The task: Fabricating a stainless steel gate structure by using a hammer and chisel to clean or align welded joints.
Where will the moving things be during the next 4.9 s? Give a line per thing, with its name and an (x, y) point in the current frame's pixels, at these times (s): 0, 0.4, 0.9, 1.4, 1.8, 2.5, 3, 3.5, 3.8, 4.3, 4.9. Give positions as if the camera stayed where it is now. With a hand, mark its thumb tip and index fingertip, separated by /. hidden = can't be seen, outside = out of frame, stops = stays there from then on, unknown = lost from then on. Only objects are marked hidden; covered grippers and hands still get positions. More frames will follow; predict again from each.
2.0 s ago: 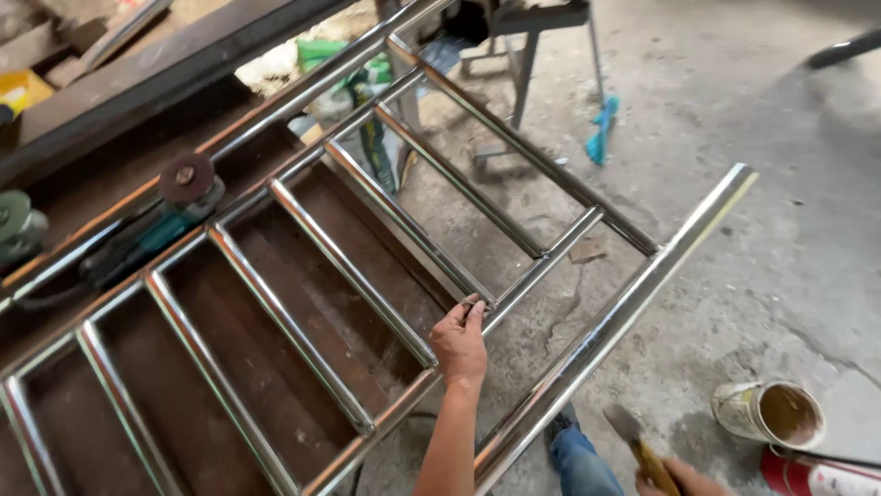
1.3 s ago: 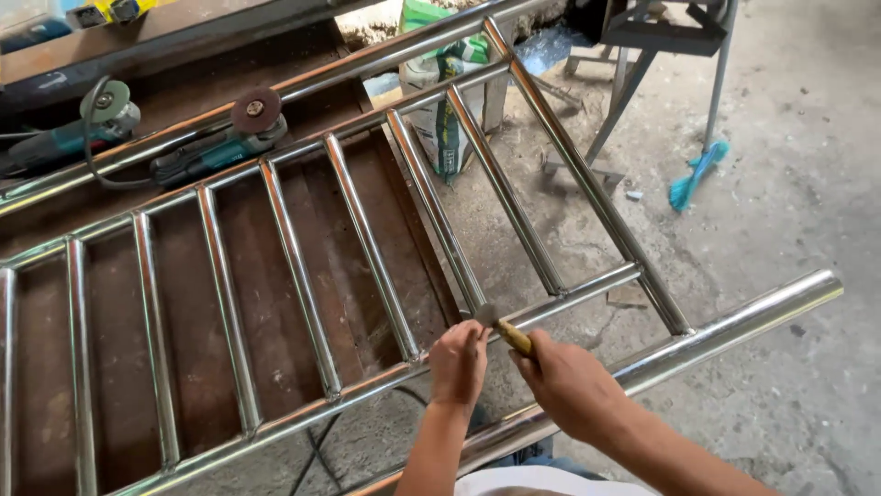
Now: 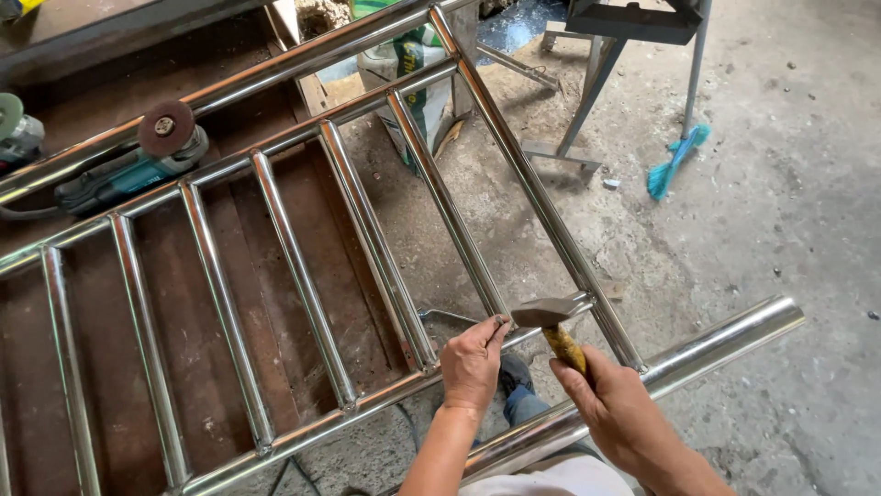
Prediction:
yellow-handled hammer: (560, 342) (540, 349) (560, 336) (530, 333) (516, 332) (547, 303) (461, 78) (424, 70) (425, 73) (426, 61) (428, 55)
small metal chisel: (496, 328) (489, 327) (481, 325) (482, 325) (479, 311) (476, 289) (390, 78) (390, 82) (391, 80) (392, 76) (393, 71)
left hand: (505, 328)/(503, 317) (494, 333)/(504, 327) (484, 327)/(484, 317) (481, 328)/(480, 317) (489, 321)/(493, 308) (477, 298)/(481, 289) (396, 80)/(397, 81) (394, 86)/(397, 73) (398, 77)/(404, 69) (399, 73)/(398, 75) (395, 73)/(395, 71)
right hand: (560, 373)/(560, 378) (549, 380)/(558, 372) (559, 368)/(557, 366) (530, 363)/(533, 368) (520, 359)/(543, 363) (574, 327)/(562, 310) (473, 109)/(469, 100) (438, 88)/(435, 78) (442, 98)/(439, 77) (437, 82)/(437, 68) (444, 83)/(439, 64)

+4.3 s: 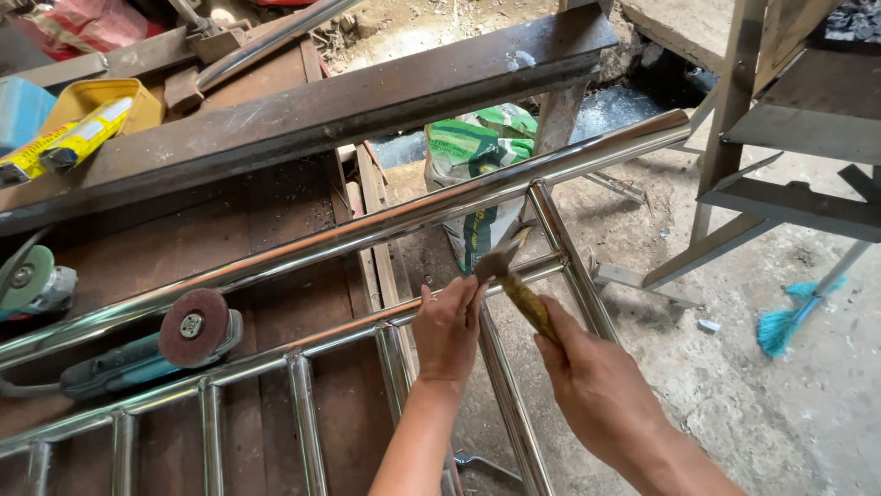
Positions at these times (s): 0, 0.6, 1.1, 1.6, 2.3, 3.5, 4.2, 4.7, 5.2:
yellow-handled hammer: (524, 298) (530, 295) (526, 291) (523, 291) (519, 293) (510, 278) (511, 274) (495, 298) (442, 337)
small metal chisel: (473, 282) (475, 278) (476, 279) (481, 280) (467, 282) (478, 272) (477, 272) (373, 309) (355, 327)
left hand: (484, 287)/(481, 283) (478, 284)/(478, 276) (480, 287)/(475, 280) (483, 286)/(478, 290) (469, 288)/(470, 277) (478, 287)/(472, 280) (475, 286)/(471, 279) (383, 315)/(387, 311) (358, 335)/(377, 341)
right hand: (541, 342)/(538, 301) (552, 349)/(543, 302) (551, 347)/(543, 300) (546, 345)/(540, 298) (543, 348)/(536, 302) (533, 323)/(535, 309) (531, 320)/(528, 296) (517, 343)/(505, 341) (472, 386)/(474, 375)

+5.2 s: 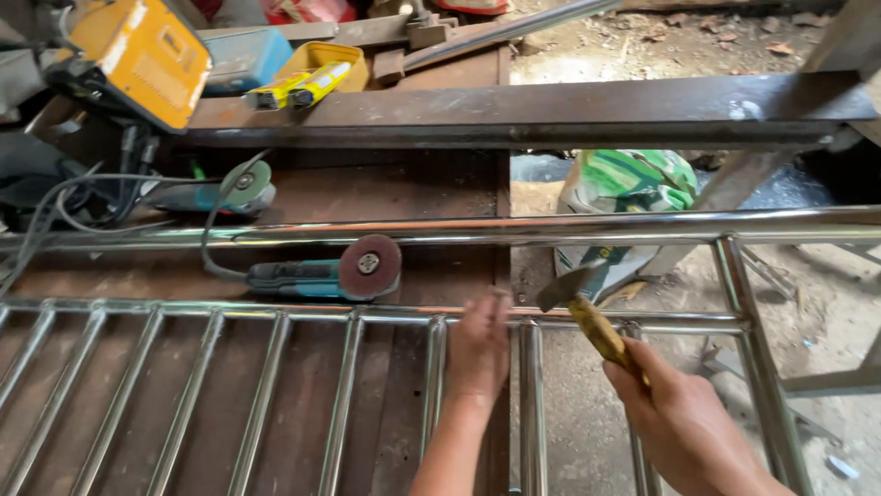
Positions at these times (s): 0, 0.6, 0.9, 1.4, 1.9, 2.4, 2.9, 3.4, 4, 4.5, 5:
yellow-handled hammer: (591, 322) (498, 327) (435, 302) (433, 303) (427, 307) (472, 307) (484, 307) (495, 316) (393, 314) (371, 312) outside
small metal chisel: (500, 293) (419, 303) (425, 299) (432, 298) (440, 297) (448, 296) (457, 297) (442, 297) (355, 295) (315, 374) (262, 477)
left hand: (504, 301)/(513, 314) (424, 306)/(430, 304) (428, 304)/(430, 300) (429, 304)/(434, 312) (427, 306)/(430, 302) (453, 305)/(453, 298) (458, 305)/(455, 294) (447, 310)/(454, 300) (359, 302)/(361, 295) (368, 307)/(364, 296) (270, 482)/(275, 464)
right hand: (615, 373)/(612, 367) (512, 371)/(521, 360) (450, 347)/(457, 319) (449, 338)/(454, 315) (446, 338)/(456, 314) (486, 352)/(495, 331) (496, 354)/(505, 330) (507, 363)/(519, 339) (402, 361)/(417, 339) (384, 357)/(394, 319) outside

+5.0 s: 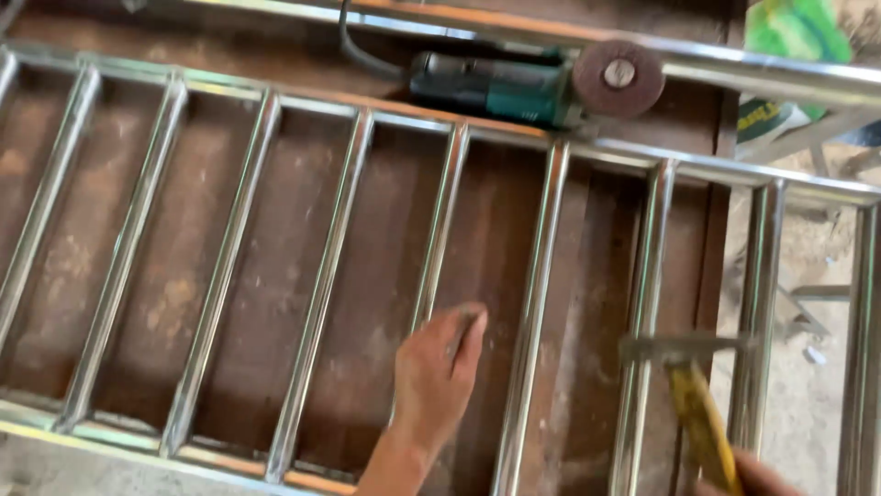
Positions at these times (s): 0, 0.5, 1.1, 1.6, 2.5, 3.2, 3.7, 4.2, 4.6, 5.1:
yellow-handled hammer: (697, 406) outside outside outside outside outside outside outside outside outside
small metal chisel: (467, 321) (452, 488) (457, 488) (436, 494) outside (428, 485) (429, 478) (429, 483) (429, 488) (428, 493)
left hand: (480, 328)/(481, 312) outside/(460, 485) outside/(466, 488) outside/(449, 491) outside outside (437, 488)/(435, 479) (436, 492)/(435, 489) outside outside/(441, 490)
right hand: (696, 487)/(702, 446) outside outside outside outside outside outside outside outside outside

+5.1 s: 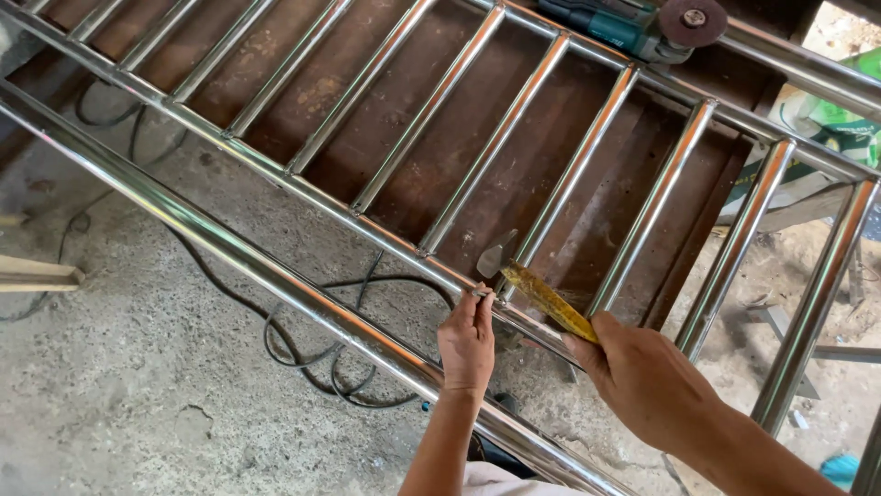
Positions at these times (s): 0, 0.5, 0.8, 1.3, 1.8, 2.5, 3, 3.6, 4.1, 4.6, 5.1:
yellow-handled hammer: (541, 295) (532, 319) (542, 309) (614, 308) (684, 371) (655, 369) (709, 378) (658, 405) (649, 405) (765, 420) (782, 474)
small metal chisel: (480, 291) (480, 292) (479, 293) (496, 295) (590, 335) (591, 338) (589, 340) (585, 337) (594, 338) (603, 339) (662, 370)
left hand: (489, 297)/(490, 292) (490, 305)/(491, 303) (487, 300)/(488, 301) (506, 300)/(504, 294) (593, 343)/(591, 337) (597, 353)/(594, 341) (594, 350)/(590, 346) (591, 349)/(588, 344) (599, 355)/(598, 345) (606, 343)/(607, 341) (672, 385)/(676, 382)
right hand: (574, 349)/(592, 361) (573, 365)/(591, 375) (579, 360)/(599, 374) (643, 374)/(655, 389) (703, 443)/(714, 460) (676, 440)/(700, 458) (717, 450)/(730, 475) (677, 472)/(691, 483) (658, 455)/(683, 473) (760, 494)/outside outside

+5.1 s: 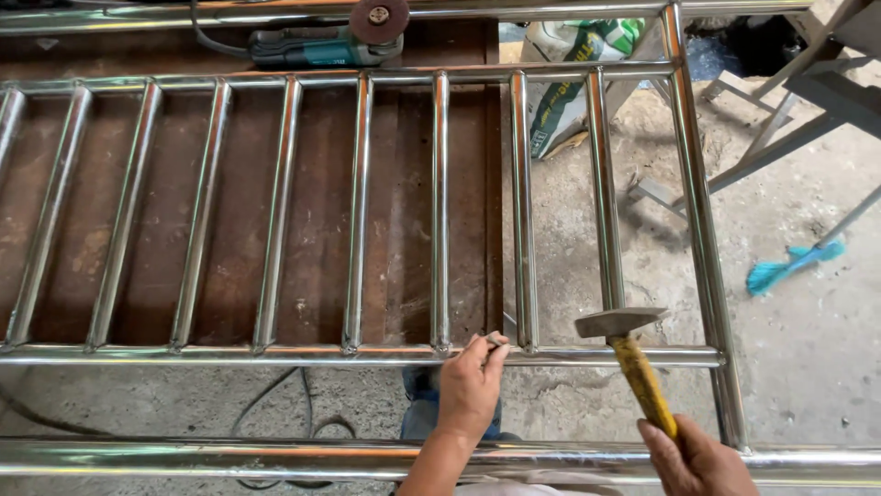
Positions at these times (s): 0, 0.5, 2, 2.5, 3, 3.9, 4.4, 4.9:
yellow-handled hammer: (637, 371) (606, 381) (594, 388) hidden hidden (396, 374) (400, 376) (403, 380)
small metal chisel: (493, 340) (527, 342) hidden (460, 318) (256, 334) (317, 336) (293, 330) (314, 346)
left hand: (505, 350)/(508, 345) (527, 350)/(530, 345) (538, 359)/(539, 340) (466, 322)/(466, 315) (262, 344)/(264, 338) (314, 345)/(314, 333) (295, 337)/(301, 331) (311, 343)/(315, 334)
right hand: (647, 441)/(640, 434) (624, 445)/(634, 446) (617, 445)/(628, 440) unknown

